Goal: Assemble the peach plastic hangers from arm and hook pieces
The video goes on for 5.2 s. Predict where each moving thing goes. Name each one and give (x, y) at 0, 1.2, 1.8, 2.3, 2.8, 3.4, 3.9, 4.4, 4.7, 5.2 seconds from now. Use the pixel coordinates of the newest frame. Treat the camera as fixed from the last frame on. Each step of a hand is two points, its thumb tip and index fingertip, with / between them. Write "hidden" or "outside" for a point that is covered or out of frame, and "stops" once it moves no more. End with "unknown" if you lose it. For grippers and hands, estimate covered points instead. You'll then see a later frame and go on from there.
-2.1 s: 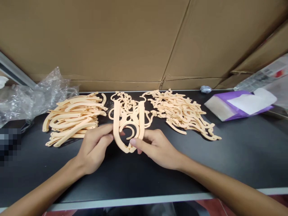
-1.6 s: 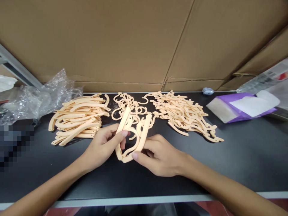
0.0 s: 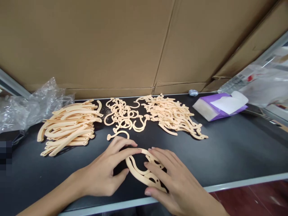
folded peach plastic hanger: (146, 169) (200, 148) stops
peach hanger hook: (119, 133) (123, 135) (120, 138) (124, 137) (127, 142) (132, 136) (131, 137) (138, 127) (142, 122) (137, 129)
curved peach hanger arm: (68, 140) (68, 140) (68, 140) (68, 140) (68, 140) (68, 140) (68, 139) (100, 137) (112, 135) (114, 142)
left hand: (125, 167)/(144, 153) (112, 139)/(117, 138) (111, 143)/(112, 141) (115, 141)/(118, 142) (122, 147)/(122, 149) (108, 139)/(112, 136) (79, 135)/(82, 134) (104, 137)/(114, 129) (118, 140)/(128, 137) (123, 145)/(127, 147)

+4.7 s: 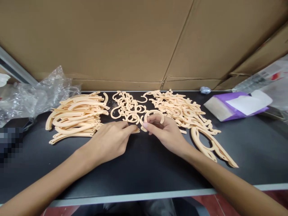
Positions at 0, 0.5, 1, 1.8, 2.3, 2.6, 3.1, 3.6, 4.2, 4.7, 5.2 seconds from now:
peach hanger hook: (152, 116) (147, 124) (146, 125) (144, 128) (143, 130) (142, 131) (146, 127) (146, 128) (146, 128) (143, 135) (150, 120)
curved peach hanger arm: (119, 128) (121, 136) (123, 136) (123, 136) (123, 136) (122, 136) (118, 138) (116, 140) (115, 141) (122, 157) (129, 138)
curved peach hanger arm: hidden hidden hidden hidden hidden hidden (74, 131) (73, 131) (73, 131) (121, 132) (129, 118)
left hand: (125, 134)/(134, 132) (129, 139)/(133, 141) (131, 142)/(136, 143) (133, 144)/(136, 144) (135, 144)/(136, 144) (135, 143)/(135, 145) (133, 139)/(131, 140) (94, 129)/(100, 127) (82, 131)/(83, 128) (125, 135)/(130, 133) (136, 133)/(138, 132)
right hand: (143, 124)/(146, 127) (139, 135)/(144, 136) (138, 142)/(143, 137) (138, 141)/(141, 141) (138, 141)/(139, 142) (137, 141)/(139, 143) (137, 135)/(138, 138) (136, 136)/(138, 139) (136, 136)/(140, 141) (134, 148)/(137, 149) (141, 130)/(143, 132)

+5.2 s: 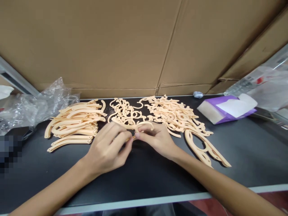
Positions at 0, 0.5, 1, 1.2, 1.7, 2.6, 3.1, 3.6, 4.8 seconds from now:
peach hanger hook: (143, 125) (142, 126) (131, 111) (122, 104) (125, 108) (132, 130) (132, 135) (134, 135) (137, 138)
curved peach hanger arm: (124, 144) (115, 136) (116, 131) (111, 126) (113, 130) (114, 136) hidden hidden hidden
curved peach hanger arm: (123, 124) (123, 126) (145, 118) (144, 121) (147, 127) (158, 125) (157, 125) (157, 129) (155, 134)
left hand: (130, 138)/(132, 138) (134, 142)/(137, 138) (128, 131)/(129, 127) (123, 124)/(123, 119) (127, 128)/(126, 126) (128, 132)/(132, 132) (129, 134)/(134, 134) (128, 135)/(134, 135) (127, 136)/(133, 136)
right hand: (135, 135)/(137, 137) (136, 135)/(138, 137) (145, 123)/(146, 126) (148, 120)/(158, 131) (144, 126)/(154, 133) (142, 126)/(145, 126) (141, 128)/(143, 128) (143, 128)/(143, 131) (142, 132)/(140, 135)

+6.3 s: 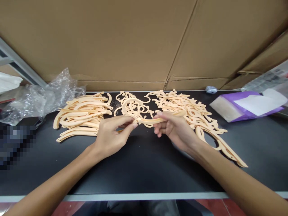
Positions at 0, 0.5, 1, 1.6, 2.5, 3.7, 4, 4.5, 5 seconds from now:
peach hanger hook: (130, 106) (131, 102) (136, 110) (137, 113) (137, 113) (130, 116) (121, 126) (113, 136) (112, 132)
curved peach hanger arm: (121, 127) (118, 126) (123, 129) (121, 135) (121, 135) (113, 138) (108, 138) (103, 145) (102, 140)
curved peach hanger arm: (162, 119) (157, 127) (159, 132) (154, 134) (154, 134) (152, 140) (150, 141) (147, 145) (142, 142)
small peach hanger end piece: hidden hidden hidden hidden hidden hidden hidden (184, 123) (175, 122)
left hand: (136, 123)/(136, 125) (136, 123)/(135, 119) (132, 129)/(135, 127) (132, 174)/(139, 161) (130, 170)/(140, 157) (151, 144)/(163, 142) (152, 144)/(161, 143) (151, 148)/(159, 147) (151, 144)/(152, 147)
right hand: (157, 113)/(157, 119) (150, 129)/(149, 129) (151, 132)/(156, 138) (140, 150)/(145, 155) (177, 158)/(173, 154) (190, 132)/(187, 131) (177, 126)/(176, 127) (178, 127)/(177, 126) (177, 127)/(178, 130)

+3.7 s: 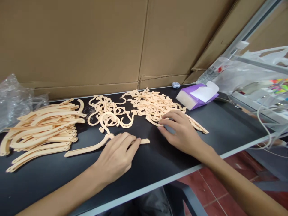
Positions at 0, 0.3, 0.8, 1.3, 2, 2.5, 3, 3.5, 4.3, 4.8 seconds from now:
peach hanger hook: (107, 121) (98, 134) (90, 147) (88, 142) (86, 137) (80, 139) (77, 141) (77, 143) (77, 144) (81, 131)
curved peach hanger arm: (88, 149) (81, 151) (76, 161) (74, 156) (72, 153) (67, 154) (69, 150) (70, 153) (71, 152) (71, 167)
curved peach hanger arm: (133, 141) (131, 142) (128, 147) (123, 145) (121, 143) (117, 139) (116, 139) (117, 141) stops
small peach hanger end piece: hidden hidden (156, 119) (149, 119) (146, 122) (133, 119) (142, 118) (142, 125) (142, 130) (142, 130)
left hand: (129, 145)/(140, 140) (130, 145)/(138, 142) (129, 150)/(137, 147) (129, 146)/(131, 148) (129, 142)/(128, 144) (124, 137)/(125, 138) (126, 137)/(127, 138) (128, 138)/(128, 140) (129, 139)/(128, 143) (131, 139)/(129, 142)
right hand: (161, 126)/(159, 126) (151, 123)/(151, 124) (152, 123)/(152, 123) (151, 124)/(152, 126) (151, 126)/(149, 126) (137, 124)/(137, 121) (140, 127)/(144, 124) (142, 124)/(143, 131) (138, 134)/(141, 140) (137, 135)/(140, 139)

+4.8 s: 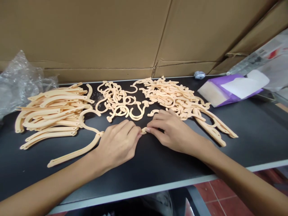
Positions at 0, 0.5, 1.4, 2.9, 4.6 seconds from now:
peach hanger hook: (88, 117) (86, 121) (85, 122) (81, 109) hidden
curved peach hanger arm: (75, 154) (74, 149) (75, 149) (82, 140) hidden
curved peach hanger arm: (124, 134) (124, 135) (124, 135) (128, 123) hidden
small peach hanger end piece: (153, 124) (154, 126) (153, 126) (158, 114) hidden
left hand: (139, 132)/(137, 135) (139, 133)/(137, 137) (138, 133)/(138, 136) (137, 138)/(148, 131) unknown
right hand: (147, 129)/(149, 133) (147, 130)/(149, 135) (149, 130)/(151, 135) (155, 119)/(153, 123) (156, 112)/(156, 113)

